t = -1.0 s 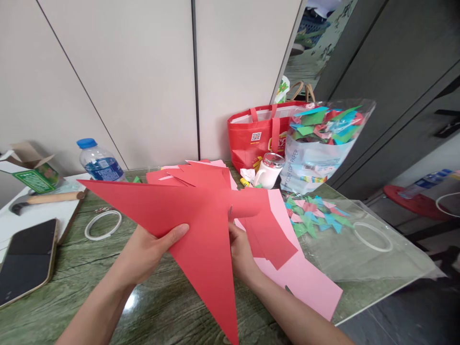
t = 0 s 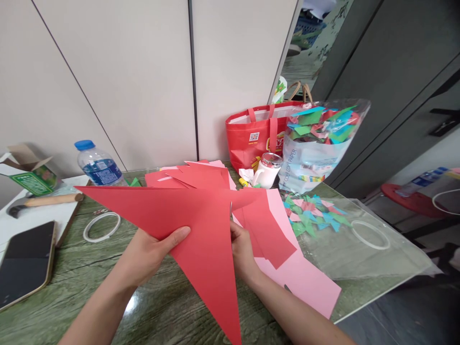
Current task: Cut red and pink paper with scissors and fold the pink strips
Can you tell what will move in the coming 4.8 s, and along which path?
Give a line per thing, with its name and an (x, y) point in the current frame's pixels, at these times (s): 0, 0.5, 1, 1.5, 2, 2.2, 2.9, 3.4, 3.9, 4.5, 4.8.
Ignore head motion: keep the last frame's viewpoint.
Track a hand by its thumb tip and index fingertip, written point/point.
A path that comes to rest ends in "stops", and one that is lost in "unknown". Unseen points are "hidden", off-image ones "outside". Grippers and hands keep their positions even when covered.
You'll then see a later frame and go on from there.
folded red paper triangle: (190, 225) (196, 228) (195, 228) (197, 228) (119, 194) (71, 183) (146, 223) (164, 208) (163, 222) (202, 190) (202, 190)
black-handled scissors: (231, 218) (236, 215) (235, 216) (237, 219) (235, 228) (234, 228) (276, 203) (223, 253) (212, 273) stops
red paper strip: (249, 199) (254, 205) (252, 199) (253, 205) (220, 221) (220, 221) (260, 228) (263, 234) stops
left hand: (188, 228)/(187, 212) (192, 231)/(191, 215) (191, 231)/(190, 215) (192, 231)/(192, 216) (127, 194)/(115, 175) (65, 180)/(32, 149) (133, 223)/(130, 212) (154, 207)/(153, 200) (152, 220)/(152, 215) (197, 209)/(199, 208) (213, 215)/(221, 223)
right hand: (212, 237)/(213, 234) (216, 232)/(217, 227) (219, 233)/(220, 233) (220, 231)/(222, 228) (221, 222)/(224, 214) (229, 222)/(230, 210) (267, 209)/(266, 199) (225, 260)/(221, 244) (198, 237)/(192, 226) (233, 194)/(233, 188) (282, 219)/(284, 212)

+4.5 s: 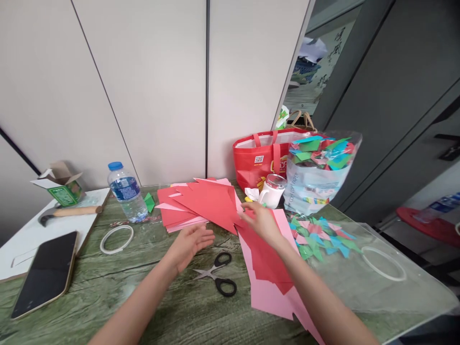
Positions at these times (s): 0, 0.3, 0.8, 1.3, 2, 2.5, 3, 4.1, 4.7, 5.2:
stack of red and pink paper strips: (271, 265) (271, 265) (281, 280) (279, 280) (315, 287) (259, 311) (199, 330) (192, 322) outside (233, 298)
left hand: (208, 226)/(209, 224) (222, 232)/(229, 240) (234, 241)/(241, 249) (235, 248)/(244, 256) (234, 265)/(239, 261) (207, 254)/(225, 241) (161, 241)/(196, 236) (143, 244)/(155, 227) (164, 247)/(182, 226) (209, 274)/(221, 251)
right hand: (241, 212)/(241, 206) (289, 240)/(292, 233) (269, 256)/(282, 246) (271, 261)/(285, 255) (298, 254)/(299, 243) (250, 264)/(242, 242) (208, 289)/(195, 269) (204, 299)/(188, 280) (206, 299)/(190, 288) (230, 252)/(229, 236)

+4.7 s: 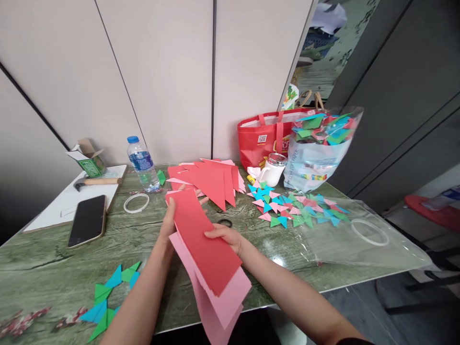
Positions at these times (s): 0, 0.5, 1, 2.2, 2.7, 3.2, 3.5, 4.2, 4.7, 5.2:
black-handled scissors: (224, 223) (224, 223) (224, 223) (224, 223) (224, 223) (224, 223) (224, 223) (224, 223) (218, 229) (213, 222)
stack of red and pink paper strips: (206, 249) (223, 215) (223, 233) (246, 194) (231, 184) (220, 189) (216, 195) (214, 201) (274, 231) (291, 287)
left hand: (174, 197)/(188, 188) (208, 218)/(219, 207) (218, 242)/(227, 230) (211, 216)/(222, 214) (198, 217)/(212, 220) (185, 214)/(203, 216) (176, 217)/(204, 213) (207, 214)/(203, 193) (223, 240)/(227, 228) (203, 225)/(209, 225)
right hand: (206, 237)/(194, 231) (226, 207)/(227, 197) (238, 207)/(224, 204) (257, 195)/(253, 170) (251, 162)/(257, 136) (249, 166)/(248, 146) (257, 165)/(261, 149) (225, 191)/(228, 181) (270, 218)/(264, 209) (274, 269)/(259, 255)

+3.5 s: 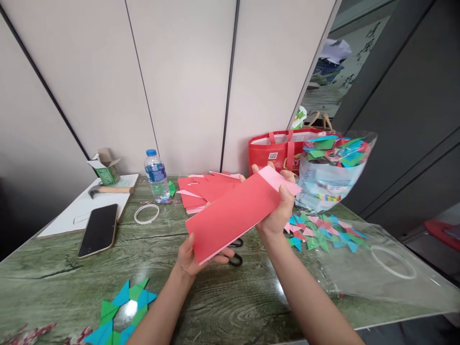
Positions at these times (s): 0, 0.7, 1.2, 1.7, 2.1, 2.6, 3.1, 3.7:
black-handled scissors: (234, 252) (234, 252) (231, 247) (226, 240) (224, 244) (228, 249) stops
stack of red and pink paper strips: (237, 213) (230, 219) (292, 255) (320, 326) (302, 284) (303, 290) stops
blue and pink origami ring: (279, 214) (279, 214) (279, 214) (279, 214) (279, 214) (276, 213) (267, 217) (263, 215)
left hand: (195, 233)/(221, 230) (224, 231)/(218, 208) (236, 259)/(239, 246) (214, 241)/(220, 241) (210, 243)/(216, 243) stops
right hand: (281, 187)/(283, 170) (243, 208)/(244, 198) (286, 239)/(278, 227) (296, 298)/(277, 280) (296, 270)/(278, 245) (278, 214)/(283, 204) (269, 217)/(272, 211) (263, 211)/(267, 207)

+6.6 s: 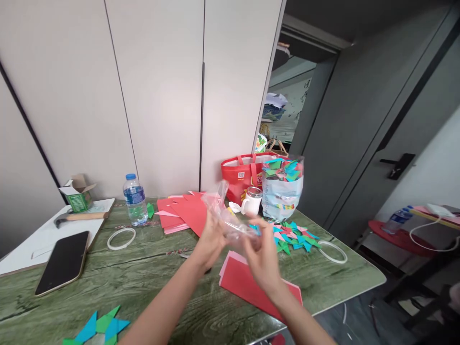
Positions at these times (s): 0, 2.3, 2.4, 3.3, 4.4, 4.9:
empty clear plastic bag: (230, 218) (272, 167) (273, 165) (269, 165) (272, 169) (272, 169)
right hand: (250, 232)/(251, 217) (263, 175)/(270, 175) (265, 171)/(272, 169) (264, 162)/(263, 158) (194, 225)/(197, 210) (203, 219)/(201, 213)

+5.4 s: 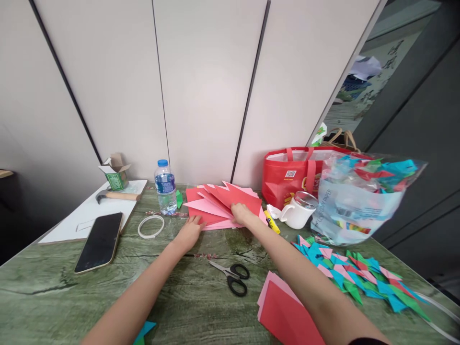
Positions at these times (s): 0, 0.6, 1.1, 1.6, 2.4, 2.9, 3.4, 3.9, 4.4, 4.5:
stack of pink and red paper triangles: (226, 204) (241, 185) (255, 237) (265, 240) (251, 211) (299, 253) (270, 260) (208, 330) (209, 338) (207, 337)
left hand: (197, 229)/(207, 225) (205, 229)/(212, 218) (209, 207)/(220, 205) (218, 221)/(211, 201) (227, 233)/(225, 225) (263, 300)/(293, 286) (194, 275)/(206, 266) (188, 259)/(195, 252) (198, 280)/(201, 259) (197, 279)/(200, 260)
right hand: (229, 215)/(230, 210) (260, 199)/(256, 191) (263, 251)/(260, 236) (269, 252)/(266, 234) (254, 225)/(249, 207) (282, 256)/(290, 239) (262, 274)/(266, 245) (225, 338)/(214, 289) (217, 300)/(217, 261) (222, 289)/(217, 264)

